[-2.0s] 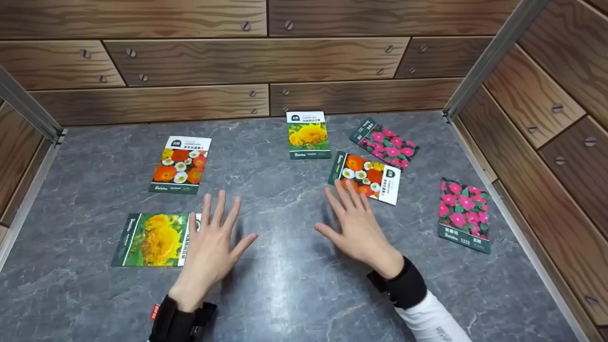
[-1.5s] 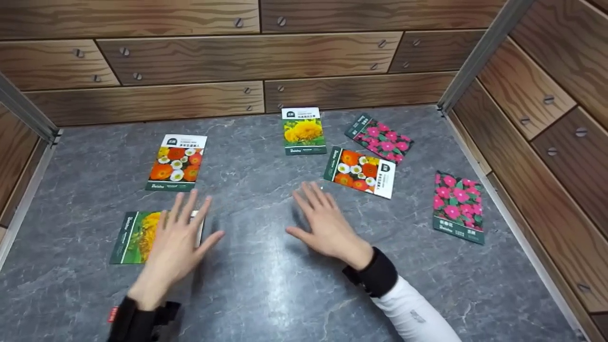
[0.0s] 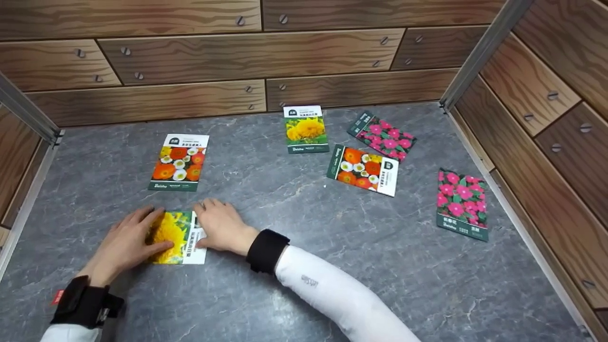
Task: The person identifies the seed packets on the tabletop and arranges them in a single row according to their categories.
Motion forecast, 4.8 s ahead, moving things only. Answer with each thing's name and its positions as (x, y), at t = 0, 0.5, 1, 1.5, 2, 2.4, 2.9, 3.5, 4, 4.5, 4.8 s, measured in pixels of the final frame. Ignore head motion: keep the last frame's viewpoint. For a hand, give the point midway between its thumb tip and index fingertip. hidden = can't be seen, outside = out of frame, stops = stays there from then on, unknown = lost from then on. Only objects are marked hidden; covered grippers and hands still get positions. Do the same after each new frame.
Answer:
yellow sunflower seed packet: (165, 237) (201, 232) (234, 221) (242, 192) (247, 190) (243, 193) (221, 205) (195, 219) (185, 227) (187, 230) (189, 231)
left hand: (185, 229) (197, 218) (224, 213) (224, 205) (231, 203) (228, 205) (207, 215) (186, 232) (179, 242) (183, 248) (187, 248)
right hand: (208, 227) (236, 210) (270, 195) (285, 190) (282, 200) (281, 196) (258, 208) (230, 222) (219, 235) (220, 239) (217, 247)

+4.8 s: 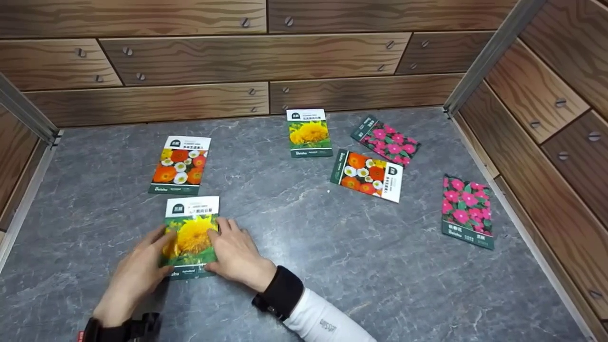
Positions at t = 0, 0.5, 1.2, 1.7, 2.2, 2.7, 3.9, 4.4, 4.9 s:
yellow sunflower seed packet: (309, 133) (309, 133) (309, 133) (309, 133) (309, 133) (309, 133) (294, 145) (287, 153) (288, 151)
left hand: (187, 254) (194, 258) (196, 241) (217, 232) (238, 233) (274, 209) (280, 177) (289, 187) (283, 182)
right hand: (218, 253) (218, 256) (221, 245) (266, 233) (292, 228) (312, 211) (311, 170) (307, 173) (316, 167)

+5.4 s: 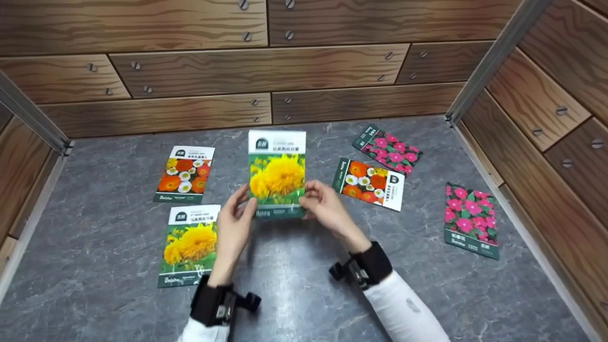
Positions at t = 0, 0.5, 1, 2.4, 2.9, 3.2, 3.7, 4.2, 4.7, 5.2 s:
yellow sunflower seed packet: (277, 175) (268, 190) (271, 193) (269, 234) (269, 236) (266, 237) (253, 241) (247, 240) stops
left hand: (262, 195) (255, 204) (256, 203) (262, 249) (277, 248) (276, 253) (264, 258) (256, 256) stops
right hand: (308, 199) (304, 202) (306, 199) (296, 237) (293, 246) (291, 248) (280, 253) (273, 252) stops

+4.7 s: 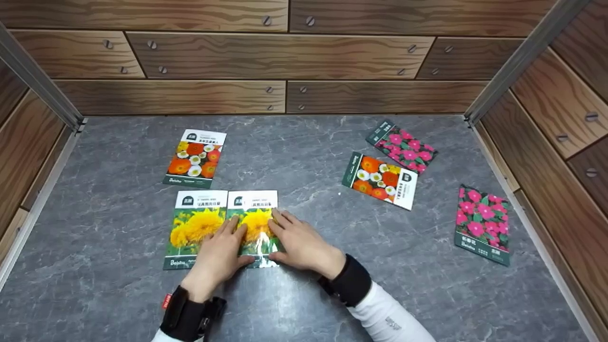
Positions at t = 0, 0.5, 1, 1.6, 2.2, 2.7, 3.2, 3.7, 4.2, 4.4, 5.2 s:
orange and white poppy seed packet: (196, 158) (196, 158) (196, 158) (196, 158) (201, 157) (199, 157) (193, 143) (227, 150) (274, 165) (283, 171) (295, 182)
left hand: (262, 244) (263, 241) (233, 206) (195, 181) (194, 176) (189, 170) (185, 158) (218, 175) (259, 189) (267, 194) (278, 200)
right hand: (279, 241) (278, 238) (270, 221) (220, 193) (223, 192) (226, 188) (232, 171) (274, 166) (312, 180) (315, 184) (326, 193)

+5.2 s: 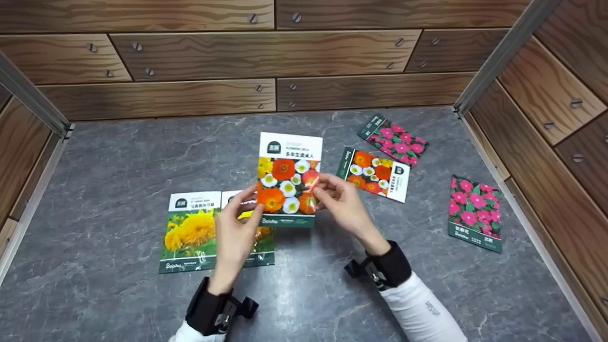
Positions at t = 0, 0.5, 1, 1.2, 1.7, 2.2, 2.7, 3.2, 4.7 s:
orange and white poppy seed packet: (288, 180) (301, 190) (307, 199) (309, 205) (303, 220) (303, 223) (301, 224) stops
left hand: (272, 198) (286, 211) (298, 220) (303, 229) (307, 245) (307, 250) (306, 249) stops
right hand: (320, 189) (335, 185) (338, 192) (337, 197) (330, 211) (326, 226) (325, 232) stops

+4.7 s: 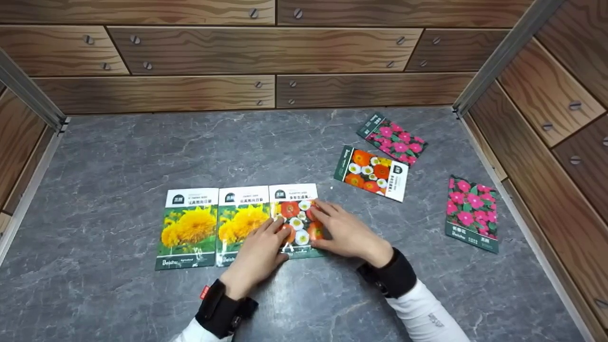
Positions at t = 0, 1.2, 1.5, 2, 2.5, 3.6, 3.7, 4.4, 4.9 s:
orange and white poppy seed packet: (371, 173) (371, 172) (363, 172) (358, 171) (361, 167) (326, 195) (319, 191) (302, 183) (317, 182)
left hand: (300, 244) (327, 193) (330, 181) (340, 190) (339, 175) (313, 186) (305, 187) (288, 193) (301, 199)
right hand: (318, 227) (399, 184) (389, 181) (393, 171) (400, 164) (365, 169) (365, 169) (338, 190) (349, 186)

